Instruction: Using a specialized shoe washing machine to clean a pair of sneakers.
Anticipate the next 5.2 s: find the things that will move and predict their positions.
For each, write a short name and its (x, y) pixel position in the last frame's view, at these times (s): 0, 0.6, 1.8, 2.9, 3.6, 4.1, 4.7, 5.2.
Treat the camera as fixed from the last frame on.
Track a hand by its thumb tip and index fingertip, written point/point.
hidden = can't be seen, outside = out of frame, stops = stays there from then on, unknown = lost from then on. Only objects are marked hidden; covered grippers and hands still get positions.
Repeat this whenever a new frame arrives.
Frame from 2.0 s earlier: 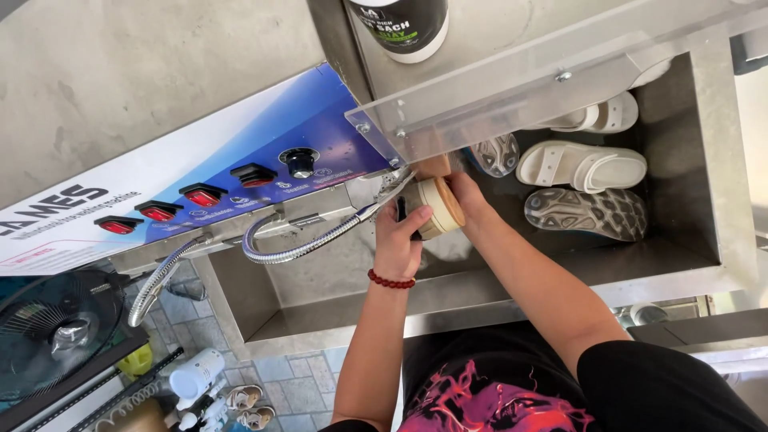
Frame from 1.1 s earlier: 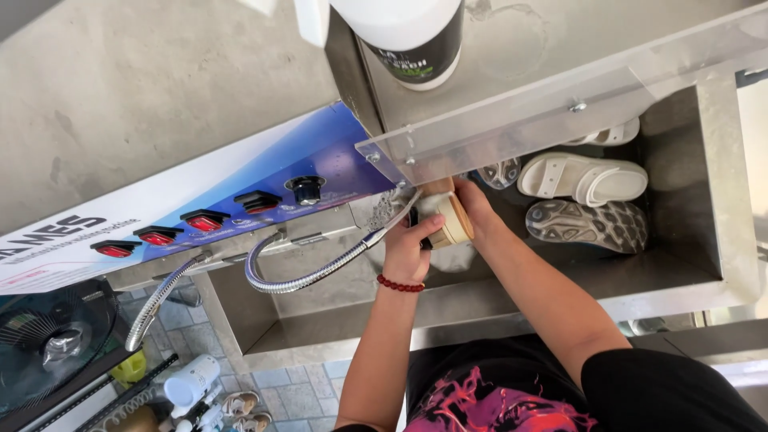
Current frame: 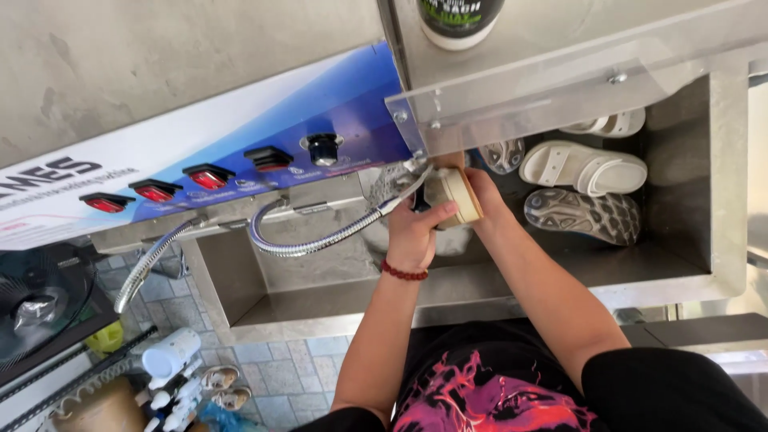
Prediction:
cream sneaker with black stripes: (450, 197) (443, 202) (399, 283) (436, 199) (441, 162) stops
left hand: (454, 211)/(430, 169) (445, 212)/(425, 182) (407, 356)/(408, 295) (425, 191)/(435, 185) (439, 176)/(435, 151) (441, 165)/(429, 143) stops
right hand: (457, 170)/(439, 167) (448, 163)/(429, 167) (411, 312)/(423, 252) (440, 208)/(442, 176) (436, 112)/(417, 131) (440, 101)/(423, 117) (442, 106)/(421, 121) (435, 111)/(423, 121)

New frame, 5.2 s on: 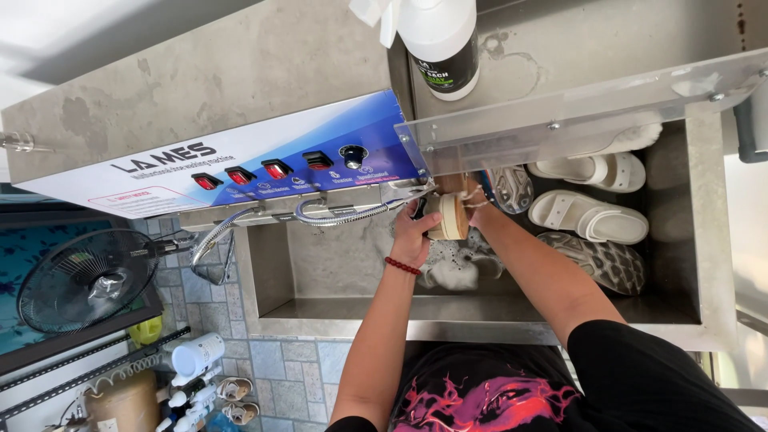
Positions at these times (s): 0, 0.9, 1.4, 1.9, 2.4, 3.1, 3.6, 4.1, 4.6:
cream sneaker with black stripes: (446, 216) (443, 212) (449, 229) (446, 254) (444, 258) (445, 258) (442, 253) stops
left hand: (438, 215)/(431, 193) (433, 209)/(427, 194) (446, 216)/(440, 200) (434, 206)/(434, 204) (431, 206)/(430, 204) (429, 202)/(428, 200) (430, 211)/(433, 206) (426, 210)/(431, 208) (423, 204)/(426, 200)
right hand: (448, 171)/(437, 178) (457, 174)/(444, 186) (452, 220)/(441, 239) (447, 263)/(454, 235) (444, 262)/(448, 239) (446, 260)/(442, 248) (441, 250)/(435, 240) (436, 243)/(429, 240) (433, 237)/(430, 237)

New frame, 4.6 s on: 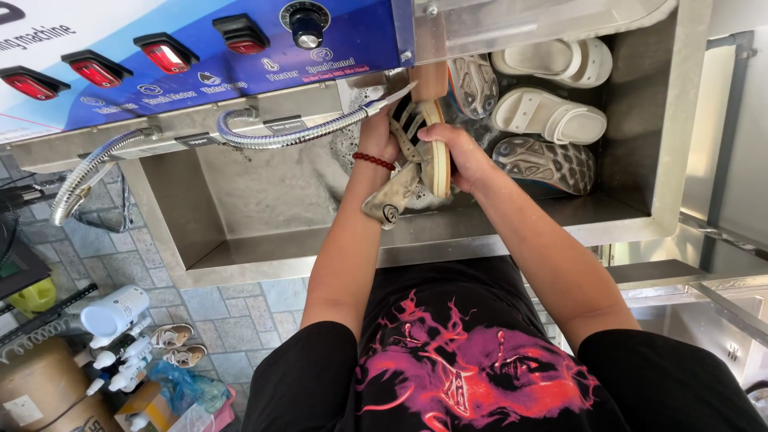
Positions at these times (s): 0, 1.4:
left hand: (392, 94)/(394, 87) (410, 108)/(413, 100)

